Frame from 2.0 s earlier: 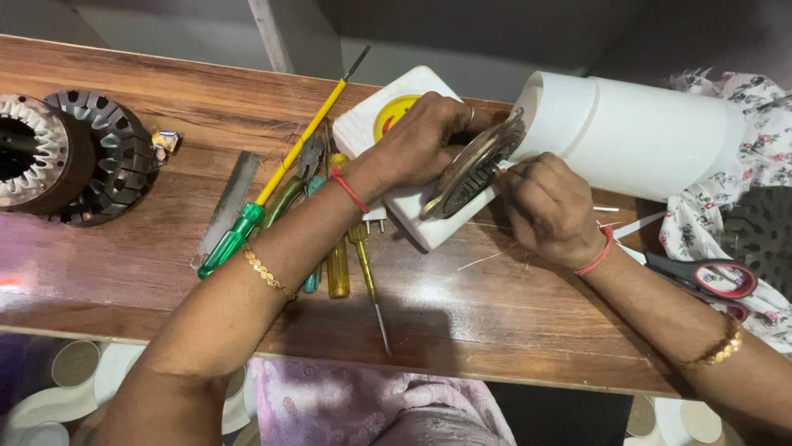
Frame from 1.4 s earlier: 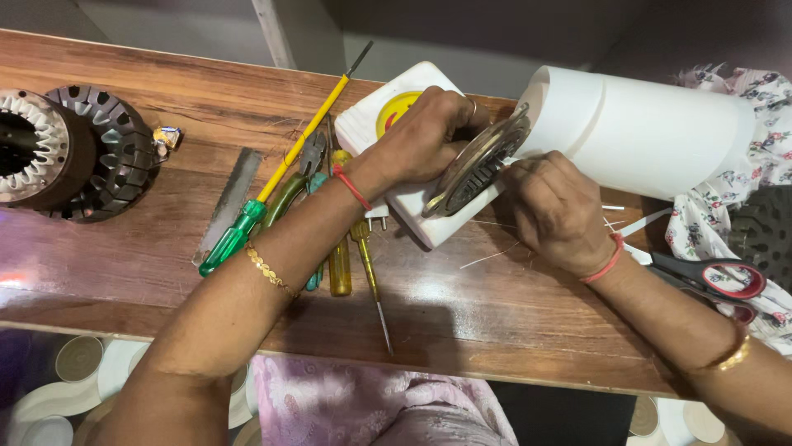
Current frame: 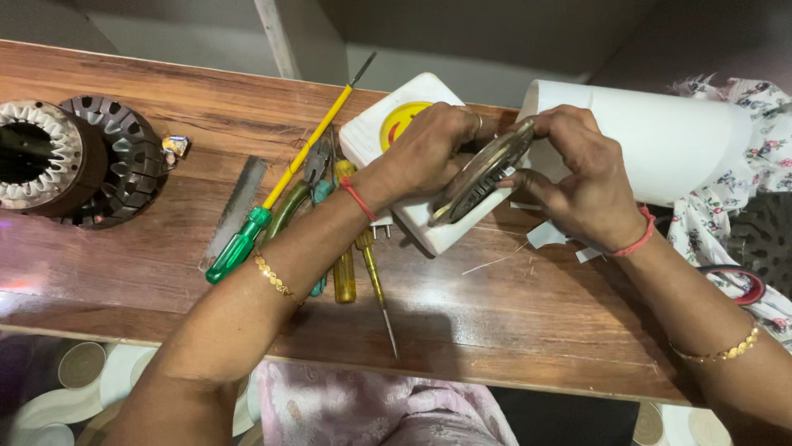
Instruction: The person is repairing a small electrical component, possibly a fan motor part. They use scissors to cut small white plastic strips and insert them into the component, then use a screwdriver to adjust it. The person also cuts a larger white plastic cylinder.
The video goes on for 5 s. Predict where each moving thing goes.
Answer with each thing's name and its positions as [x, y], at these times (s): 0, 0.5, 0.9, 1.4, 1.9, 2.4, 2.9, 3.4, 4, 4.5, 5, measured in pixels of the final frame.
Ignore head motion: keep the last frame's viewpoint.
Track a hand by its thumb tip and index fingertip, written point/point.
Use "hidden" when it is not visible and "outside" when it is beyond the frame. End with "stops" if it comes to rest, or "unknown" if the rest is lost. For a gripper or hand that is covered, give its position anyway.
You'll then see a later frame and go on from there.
small white plastic piece: [507, 171] [506, 168] hidden hidden hidden hidden [560, 227] [556, 223] [549, 223] [535, 233] [548, 236]
left hand: [490, 159]/[492, 144] [472, 159]/[488, 145] [480, 170]/[489, 149] [479, 159]/[477, 148] [465, 157]/[479, 146] [424, 117]/[432, 109] [534, 252]/[523, 243] [556, 245]/[555, 222] [544, 230]/[539, 233] [539, 241]/[531, 238] [552, 243]/[546, 235]
right hand: [505, 178]/[524, 138] [514, 176]/[529, 133] [511, 177]/[527, 125] [505, 178]/[518, 122] [513, 175]/[524, 128] [503, 182]/[521, 107] [547, 236]/[582, 212] [557, 234]/[558, 220] [553, 224]/[559, 218] [546, 230]/[555, 245] [567, 220]/[562, 239]

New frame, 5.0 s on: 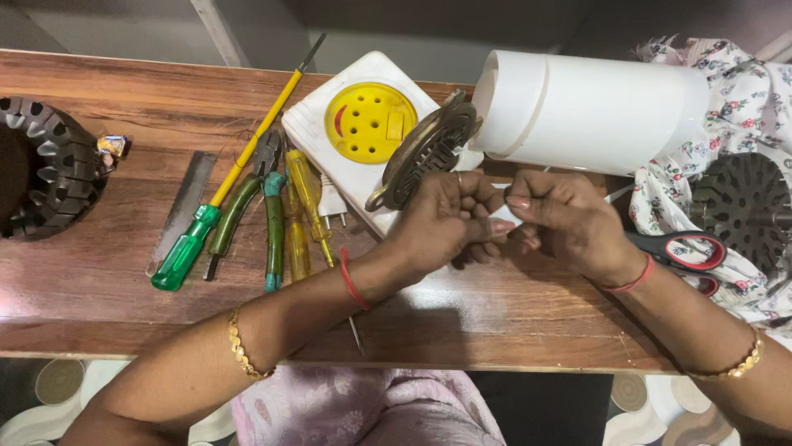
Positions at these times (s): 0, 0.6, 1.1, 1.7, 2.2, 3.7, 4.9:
black and red scissors: [641, 245] [628, 240] [638, 255] [587, 283] [580, 279] [573, 290] [588, 248]
small white plastic piece: [505, 217] [505, 221] [506, 218] [510, 221] [518, 237] [517, 247] [520, 235]
left hand: [509, 224]/[504, 216] [510, 230]/[499, 221] [512, 225]/[502, 217] [506, 221]/[507, 218] [515, 233]/[514, 228] [516, 244]/[517, 241] [521, 232]/[518, 230]
right hand: [523, 199]/[520, 219] [651, 269]/[644, 227] [645, 303]/[635, 253] [613, 337]/[615, 290] [599, 335]/[602, 268] [597, 338]/[592, 294] [605, 260]/[596, 233]

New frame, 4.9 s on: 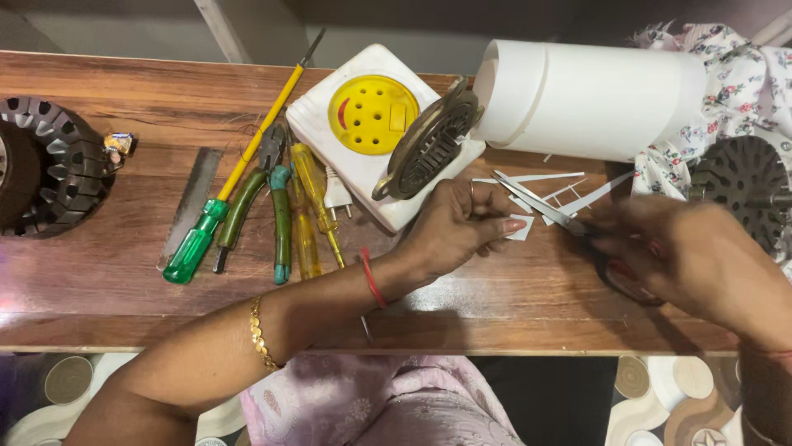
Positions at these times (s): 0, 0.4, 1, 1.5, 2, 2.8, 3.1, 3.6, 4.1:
small white plastic piece: [520, 227] [515, 209] [505, 203] [510, 207] [511, 203] [512, 210] [511, 213] stops
left hand: [520, 224]/[518, 222] [509, 203]/[510, 202] [499, 195]/[498, 197] [505, 193]/[510, 203] [510, 211]/[509, 215] [511, 217]/[510, 219] [510, 216]/[509, 218] [505, 216]/[490, 217] [492, 216]/[486, 211]
right hand: [605, 249]/[595, 223] [538, 222]/[528, 212] [520, 202]/[515, 197] [526, 200]/[517, 193] [525, 204]/[519, 206] [528, 209]/[521, 209] [520, 211]/[517, 213] [523, 218]/[511, 216] [517, 227]/[512, 215]

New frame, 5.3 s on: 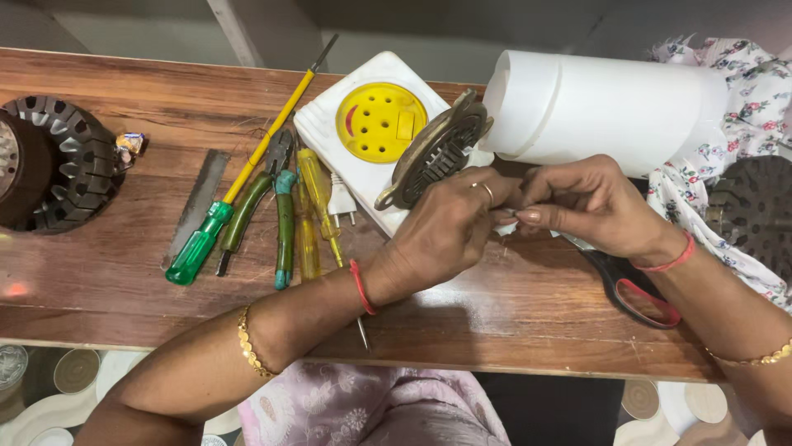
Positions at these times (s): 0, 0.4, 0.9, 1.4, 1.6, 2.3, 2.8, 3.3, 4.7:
black and red scissors: [594, 255] [594, 255] [594, 255] [594, 255] [594, 255] [594, 255] [594, 255] [594, 251] [631, 278]
small white plastic piece: [507, 224] [510, 219] [511, 223] [505, 222] [505, 230] [503, 223] [498, 256] [488, 254] hidden
left hand: [497, 213]/[515, 194] [502, 210]/[514, 201] [504, 218]/[522, 205] [513, 212]/[524, 200] [515, 217]/[517, 218] [483, 221]/[495, 206] [503, 244]/[510, 239] [492, 324]/[483, 290] [484, 318]/[477, 286]
right hand: [530, 218]/[524, 222] [531, 226]/[526, 220] [537, 228]/[533, 227] [524, 230]/[526, 225] [520, 233]/[528, 232] [512, 236]/[524, 237] [548, 228]/[560, 205] [550, 245]/[548, 198] [545, 278]/[526, 242]

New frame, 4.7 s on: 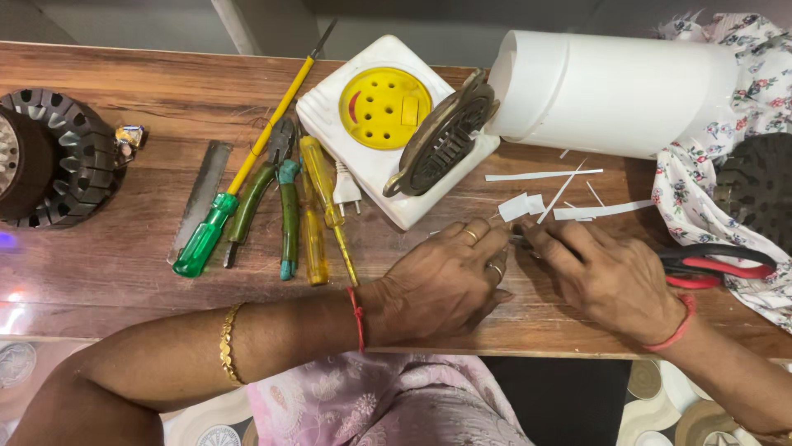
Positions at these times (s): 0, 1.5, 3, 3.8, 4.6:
black and red scissors: [637, 258] [630, 259] [620, 260] [627, 250] [627, 255]
left hand: [488, 303]/[480, 271] [493, 303]/[496, 262] [499, 310]/[478, 271] [476, 263]/[517, 211] [470, 278]/[507, 200]
right hand: [549, 262]/[529, 226] [539, 261]/[531, 249] [528, 249]/[523, 243] [534, 255]/[529, 244] [538, 263]/[530, 255]

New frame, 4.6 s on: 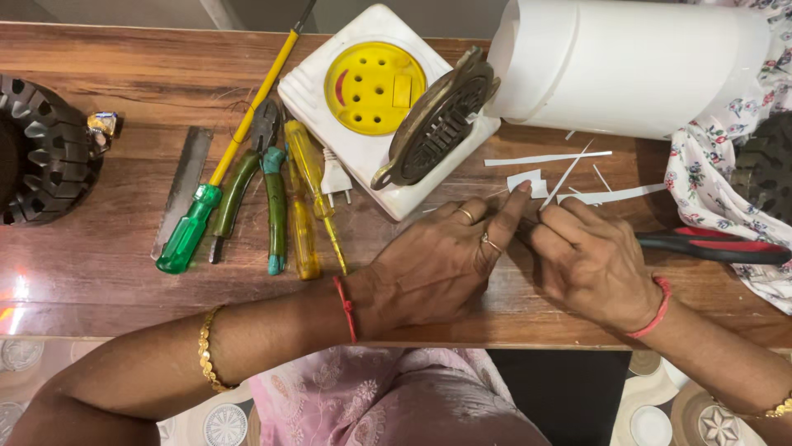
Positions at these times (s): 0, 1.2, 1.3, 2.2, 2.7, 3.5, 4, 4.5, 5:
black and red scissors: [643, 240] [641, 247] [644, 247] [661, 224] stops
small white plastic piece: hidden hidden hidden [496, 237] [492, 236] [500, 181] [492, 190] [490, 217] [490, 216]
left hand: [473, 264]/[513, 182] [469, 268]/[523, 178] [467, 265]/[515, 185] [463, 261]/[509, 207] [474, 256]/[494, 213] [479, 226]/[495, 160] [481, 205]/[488, 191] [477, 224]/[489, 218] [471, 221]/[485, 218]
right hand: [544, 247]/[537, 239] [544, 263]/[539, 257] [545, 260]/[541, 258] [517, 250]/[523, 221] [518, 244]/[526, 218] [514, 186]/[504, 177] [510, 196]/[502, 179] [505, 217]/[497, 211] [510, 225]/[507, 205]

